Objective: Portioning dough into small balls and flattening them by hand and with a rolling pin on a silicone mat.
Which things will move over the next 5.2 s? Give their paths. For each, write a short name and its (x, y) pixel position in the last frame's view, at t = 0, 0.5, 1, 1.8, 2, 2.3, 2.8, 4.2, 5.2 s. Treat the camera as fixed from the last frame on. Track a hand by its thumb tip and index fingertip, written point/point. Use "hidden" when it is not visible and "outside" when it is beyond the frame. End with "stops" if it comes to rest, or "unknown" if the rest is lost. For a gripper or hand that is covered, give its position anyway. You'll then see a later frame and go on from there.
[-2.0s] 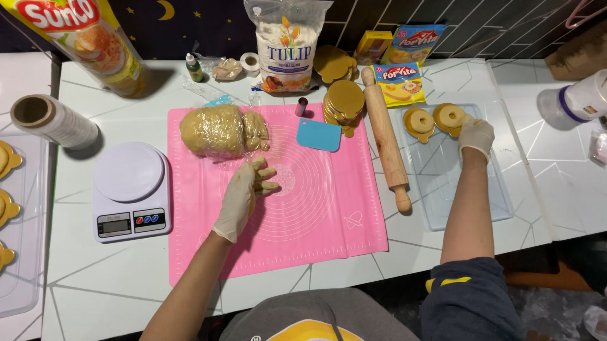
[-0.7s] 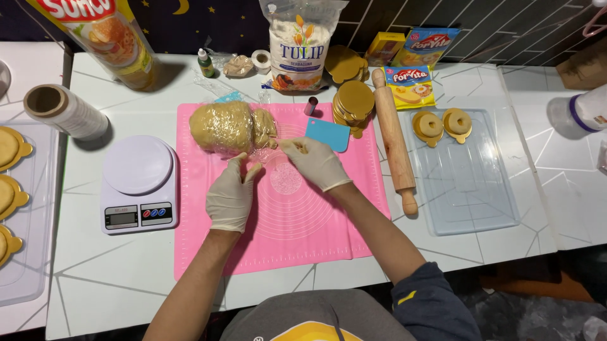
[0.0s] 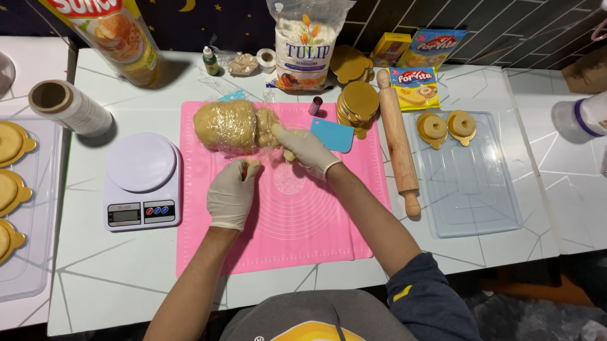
lumpy dough piece: hidden hidden (263, 141) (292, 182) stops
rounded dough piece: hidden hidden hidden hidden hidden hidden hidden (267, 118) (311, 173)
left hand: (259, 164)/(250, 175) (262, 136)/(258, 130) (262, 130)/(254, 123) (247, 121)/(235, 116) (230, 123)/(218, 115) (275, 162)/(273, 152) (288, 189)/(286, 170) (226, 110)/(219, 127) (248, 148)/(227, 128)
right hand: (268, 127)/(270, 148) (277, 117)/(280, 139) (266, 154)/(271, 146) (283, 190)/(283, 171) (293, 185)/(294, 158) (307, 187)/(309, 183) (299, 187)/(292, 173) (264, 121)/(268, 116) (311, 189)/(305, 161)

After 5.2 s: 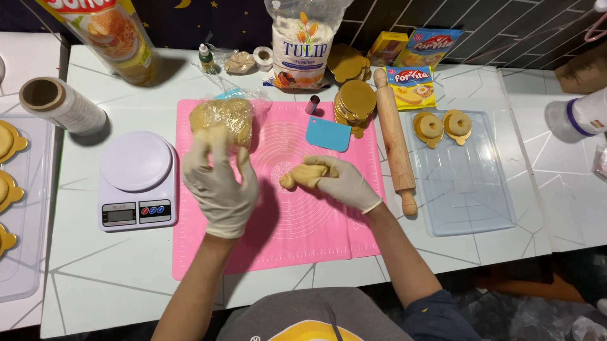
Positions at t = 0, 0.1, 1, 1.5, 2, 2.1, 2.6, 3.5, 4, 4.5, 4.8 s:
blue dough scraper: (328, 134) (328, 134) (328, 134) (326, 138) (309, 182) (302, 182) (294, 164) (300, 181) (322, 154) (322, 162) (324, 162)
left hand: (246, 148)/(224, 128) (296, 180)/(293, 158) (301, 190)/(301, 172) (299, 186)/(293, 173) (271, 176)/(273, 165) (291, 188)/(287, 175) (294, 186)/(285, 170) (285, 189)/(284, 175) (275, 181)/(277, 162) (157, 230)/(135, 207) (153, 229)/(138, 203)
right hand: (309, 189)/(302, 162) (309, 199)/(302, 169) (321, 151)/(331, 113) (320, 144)/(336, 139) (307, 181)/(318, 174) (302, 189)/(312, 178) (294, 168)/(305, 163) (295, 189)/(312, 181) (326, 144)/(329, 150) (329, 148)/(330, 163) (330, 148)/(332, 162)

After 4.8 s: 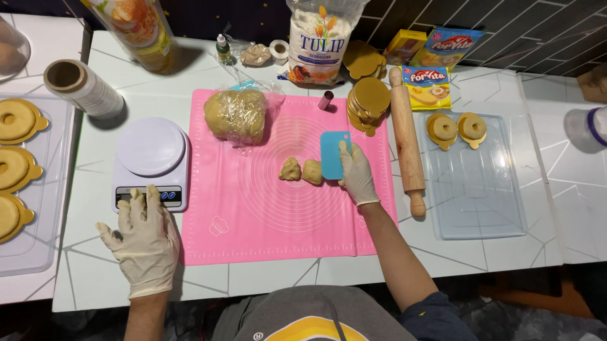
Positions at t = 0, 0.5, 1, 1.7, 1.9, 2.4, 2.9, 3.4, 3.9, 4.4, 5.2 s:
blue dough scraper: (335, 154) (340, 158) (339, 158) (339, 158) (339, 158) (339, 158) (338, 154) (337, 156) (332, 156) (329, 159) (322, 158)
lumpy dough piece: (289, 170) (289, 170) hidden hidden hidden (294, 170) (206, 139) (154, 144) stops
left hand: (164, 213)/(150, 185) (250, 198)/(257, 169) (313, 178)/(299, 144) (283, 196)/(310, 153) (270, 201)/(298, 151) (303, 183)/(300, 143) (211, 136)/(199, 120) (233, 146)/(241, 128) (330, 184)/(308, 153) (313, 180)/(304, 151) (280, 162)/(281, 154)
right hand: (341, 143)/(342, 157) (330, 154)/(353, 132) (295, 202)/(295, 214) (305, 178)/(301, 189) (298, 194)/(298, 201) (346, 139)/(348, 134) (325, 156)/(359, 136) (324, 157)/(356, 137) (318, 159)/(347, 139) (315, 161)/(350, 137) (314, 148)/(320, 139)

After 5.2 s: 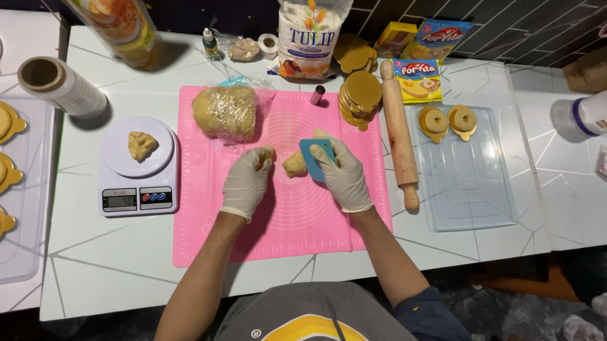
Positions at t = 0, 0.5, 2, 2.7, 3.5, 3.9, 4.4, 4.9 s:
blue dough scraper: (317, 157) (288, 155) (288, 162) (321, 154) (320, 156) (321, 157) (321, 158) (326, 154)
rounded dough piece: (296, 165) (281, 166) (283, 166) (298, 165) (298, 165) (298, 165) (298, 165) (304, 165)
small dough piece: hidden hidden hidden (263, 152) (91, 150) (123, 146) stops
left hand: (273, 160)/(274, 151) (296, 173)/(287, 164) (286, 168)/(282, 163) (278, 157)/(269, 144) (100, 137)/(102, 141) (106, 139)/(107, 134) (279, 162)/(277, 148) (319, 182)/(298, 139)
right hand: (308, 145)/(314, 136) (288, 166)/(297, 152) (288, 167)/(300, 166) (326, 133)/(323, 140) (327, 134)/(322, 131) (327, 135)/(322, 132) (324, 137)/(322, 132) (335, 133)/(332, 126)

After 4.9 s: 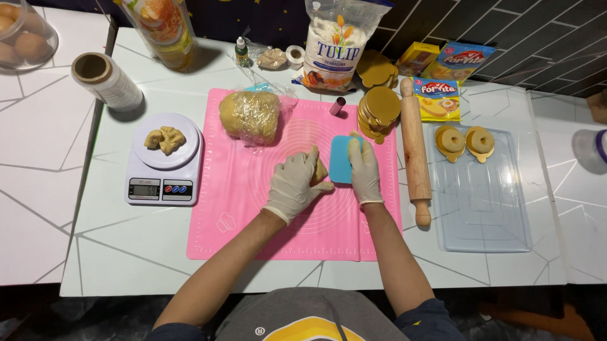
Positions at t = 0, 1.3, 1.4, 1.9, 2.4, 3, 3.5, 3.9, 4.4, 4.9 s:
blue dough scraper: (343, 159) (342, 159) (341, 162) (309, 171) (301, 158) (320, 166) (340, 161) stops
small dough piece: (153, 139) (259, 155) (295, 176) (295, 184) (292, 183) (287, 179) (151, 135) (155, 141) stops
left hand: (332, 188)/(316, 146) (272, 152)/(265, 148) (305, 175)/(296, 173) (300, 189)/(295, 170) (299, 182)/(292, 177) (292, 179)/(286, 174) (149, 133)/(150, 135) (229, 143)/(230, 124) (316, 186)/(300, 175) (308, 182)/(302, 171)
right hand: (352, 142)/(349, 135) (348, 142)/(349, 135) (339, 148)/(346, 138) (307, 168)/(310, 158) (294, 162)/(303, 158) (314, 151)/(326, 154) (345, 145)/(345, 138) (338, 145)/(344, 137) stops

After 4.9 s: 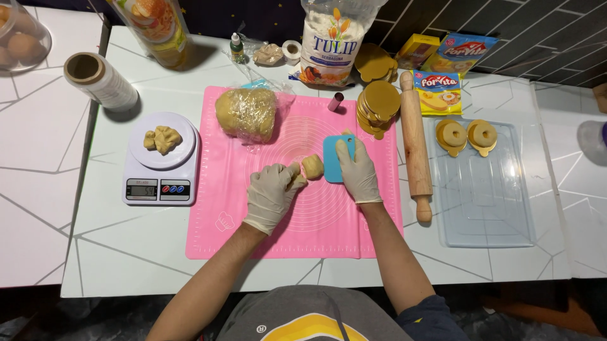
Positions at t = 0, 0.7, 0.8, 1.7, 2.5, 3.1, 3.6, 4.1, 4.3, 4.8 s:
blue dough scraper: (338, 158) (338, 160) (338, 159) (342, 157) (296, 171) (280, 149) (342, 149) (339, 154) stops
small dough piece: (150, 140) (148, 138) (148, 138) (282, 176) (283, 177) (274, 174) (255, 161) (151, 137) stops
left hand: (306, 179)/(299, 169) (149, 146)/(148, 118) (145, 145)/(147, 131) (285, 178)/(281, 167) (286, 178)/(281, 174) (280, 175)/(275, 173) (260, 160)/(257, 156) (146, 141)/(148, 140) (168, 133)/(163, 115) (304, 180)/(299, 167)
right hand: (336, 142)/(343, 133) (342, 144)/(346, 133) (342, 143)/(346, 133) (343, 143)/(349, 135) (293, 167)/(299, 153) (275, 155)/(285, 151) (329, 140)/(337, 137) (344, 136)/(347, 151) (343, 141)/(343, 140) (341, 141)/(342, 140)

